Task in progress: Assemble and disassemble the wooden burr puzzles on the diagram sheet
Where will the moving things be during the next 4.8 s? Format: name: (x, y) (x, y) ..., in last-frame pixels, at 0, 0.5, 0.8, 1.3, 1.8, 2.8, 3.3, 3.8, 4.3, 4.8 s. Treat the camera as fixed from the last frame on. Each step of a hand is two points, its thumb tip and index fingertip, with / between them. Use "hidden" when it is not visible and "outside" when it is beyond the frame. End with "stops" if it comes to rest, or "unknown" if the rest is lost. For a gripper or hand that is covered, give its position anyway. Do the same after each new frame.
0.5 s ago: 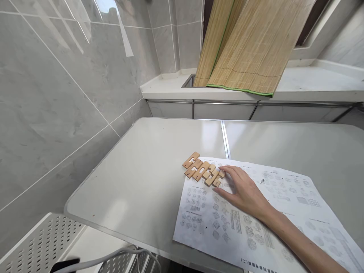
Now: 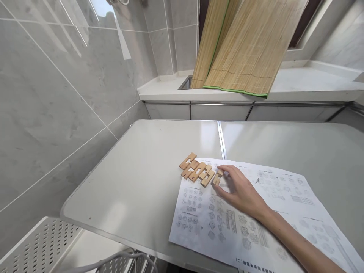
light notched wooden block: (218, 177) (229, 168) (235, 162) (243, 162) (244, 151) (228, 163) (227, 165) (226, 167) (229, 156) (225, 160)
light notched wooden block: (208, 178) (208, 178) (208, 178) (218, 174) (227, 153) (223, 157) (227, 158) (228, 159) (227, 161) (222, 153)
right hand: (217, 185)/(217, 168) (229, 172)/(229, 161) (240, 163)/(236, 156) (255, 150)/(240, 163) (250, 151)/(239, 156) (239, 158)/(230, 160) (238, 157)/(233, 163) (236, 159)/(232, 166) (242, 156)/(233, 156) (238, 158)/(228, 159)

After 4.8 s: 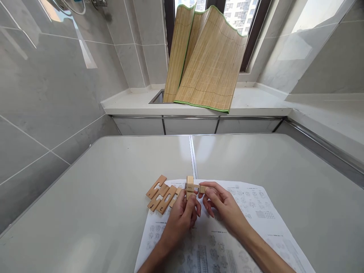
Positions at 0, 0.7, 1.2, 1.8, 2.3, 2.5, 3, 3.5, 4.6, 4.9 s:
light notched wooden block: (196, 189) (195, 189) (202, 183) (201, 182) (196, 188) (198, 186) (198, 188) (200, 182) (220, 173) (215, 175)
light notched wooden block: (190, 186) (195, 185) (189, 193) (182, 207) (188, 206) (188, 206) (188, 206) (188, 206) hidden hidden
light notched wooden block: (176, 197) (176, 197) (176, 197) (176, 197) (176, 197) (176, 197) (181, 201) (177, 197) (217, 182) (191, 179)
left hand: (196, 193)/(198, 200) (192, 192)/(193, 210) (194, 195)/(193, 202) (179, 213)/(175, 214) (182, 213)/(174, 204) (178, 205)/(176, 199) (177, 210)/(177, 207) (176, 205)/(174, 210) (217, 187)/(215, 196) (188, 179)/(192, 194)
right hand: (207, 188)/(199, 187) (200, 199)/(201, 193) (208, 194)/(209, 190) (207, 189)/(208, 191) (202, 194)/(203, 195) (204, 191)/(205, 193) (210, 190)/(207, 198) (210, 186)/(209, 191) (228, 176)/(217, 176) (225, 176)/(222, 183)

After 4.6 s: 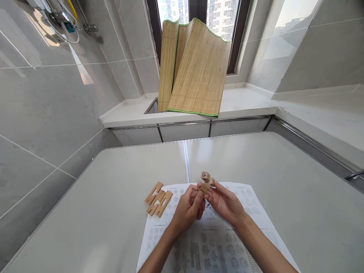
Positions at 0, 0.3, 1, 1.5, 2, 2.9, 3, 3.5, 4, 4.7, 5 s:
light notched wooden block: (207, 178) (204, 181) (193, 196) (187, 199) (185, 201) (172, 193) (172, 193) (174, 192) (180, 195) (176, 196) (178, 197)
light notched wooden block: hidden hidden hidden hidden hidden (174, 225) (174, 224) (183, 203) (190, 208) (196, 207) (198, 207)
light notched wooden block: (205, 187) (183, 186) (182, 194) (186, 204) (188, 206) (175, 196) (175, 196) (177, 195) (183, 198) (179, 194) (181, 196)
left hand: (203, 192)/(203, 199) (179, 187)/(184, 199) (182, 203)/(180, 185) (190, 213)/(184, 191) (192, 220)/(186, 196) (174, 201)/(173, 185) (175, 202)/(173, 185) (178, 202)/(173, 186) (185, 211)/(178, 188) (180, 202)/(175, 185) (181, 204)/(178, 187)
right hand: (213, 181)/(205, 182) (211, 181)/(210, 187) (201, 192)/(195, 192) (192, 204)/(190, 197) (190, 205)/(190, 198) (180, 233)/(175, 218) (181, 226)/(177, 220) (190, 199)/(188, 196) (193, 195)/(190, 197) (184, 213)/(182, 202) (196, 193)/(199, 207)

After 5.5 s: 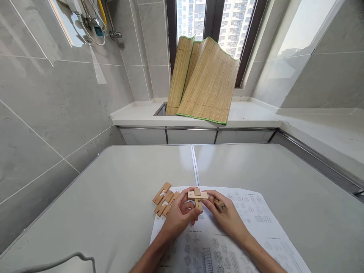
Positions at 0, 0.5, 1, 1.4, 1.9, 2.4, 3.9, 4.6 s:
light notched wooden block: (197, 196) (195, 194) (205, 205) (213, 220) (209, 214) (202, 201) (258, 204) (258, 204)
light notched wooden block: (220, 205) (218, 211) (216, 217) (220, 229) (214, 219) (195, 202) (258, 204) (258, 204)
light notched wooden block: (198, 200) (196, 201) (204, 212) (212, 228) (212, 221) (202, 204) (258, 204) (258, 204)
brown wooden plate with closed slot: (171, 205) (171, 205) (171, 205) (171, 205) (171, 205) (171, 205) (171, 205) (220, 271)
brown notched wooden plate: (164, 203) (164, 203) (164, 203) (164, 203) (164, 203) (164, 203) (196, 242) (197, 250)
brown notched wooden plate: (162, 193) (162, 193) (162, 193) (162, 193) (162, 193) (162, 193) (188, 230) (187, 233)
left hand: (201, 206)/(197, 191) (193, 196)/(194, 190) (200, 205)/(204, 196) (210, 225)/(217, 213) (218, 244)/(214, 205) (208, 217)/(199, 191) (199, 260)/(196, 227) (191, 264)/(190, 260)
right hand: (204, 199)/(202, 196) (215, 191)/(210, 195) (222, 229)/(203, 191) (226, 248)/(200, 200) (216, 210)/(201, 197) (209, 197)/(212, 212) (228, 261)/(225, 248) outside/(223, 238)

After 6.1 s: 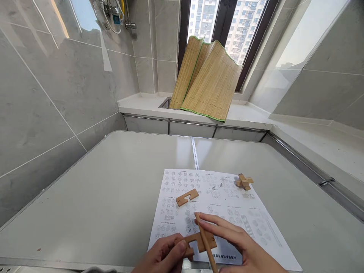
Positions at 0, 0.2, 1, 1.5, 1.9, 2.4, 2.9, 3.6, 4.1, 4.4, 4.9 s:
brown wooden plate with closed slot: (206, 243) (201, 242) (208, 240) (204, 238) (196, 242) (189, 237) (169, 202) (167, 200) (163, 201) (166, 200) (163, 202)
brown notched wooden plate: (199, 243) (201, 239) (199, 237) (197, 236) (195, 236) (189, 231) (167, 208) (165, 205) stops
brown notched wooden plate: (187, 197) (187, 197) (187, 197) (187, 197) (187, 197) (187, 197) (186, 199) (197, 197) (177, 203) stops
right hand: outside/(201, 221) outside/(198, 220) outside/(202, 217) outside/(199, 219) outside/(192, 221) outside/(186, 217) (192, 202)/(187, 194) (196, 185)/(192, 196) (179, 201)/(176, 202) (180, 198)/(180, 202) (182, 199)/(179, 198)

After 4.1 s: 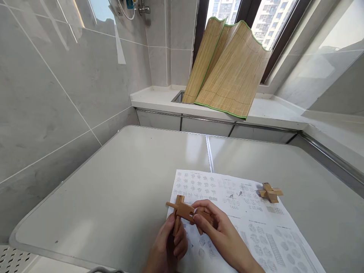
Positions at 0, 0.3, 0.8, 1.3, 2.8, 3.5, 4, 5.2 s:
brown wooden plate with closed slot: (176, 207) (179, 206) (175, 209) (174, 210) (206, 252) (235, 261) (261, 196) (260, 192)
brown notched wooden plate: (178, 215) (178, 214) (177, 215) (179, 217) (203, 260) (234, 262) (261, 196) (260, 192)
brown notched wooden plate: (193, 215) (192, 215) (193, 213) (190, 218) (204, 244) (234, 255) (260, 196) (260, 192)
left hand: (174, 215)/(176, 238) (174, 215)/(178, 236) (173, 217)/(174, 236) (175, 220)/(176, 241) (201, 263)/outside (219, 260)/outside (194, 250)/(187, 263) (167, 193)/(168, 198)
right hand: (195, 213)/(191, 212) (196, 210)/(195, 212) (199, 211)/(194, 207) (198, 219)/(198, 217) (213, 249)/(206, 237) (257, 270)/(241, 250) (265, 200)/(260, 195) (242, 237)/(234, 230)

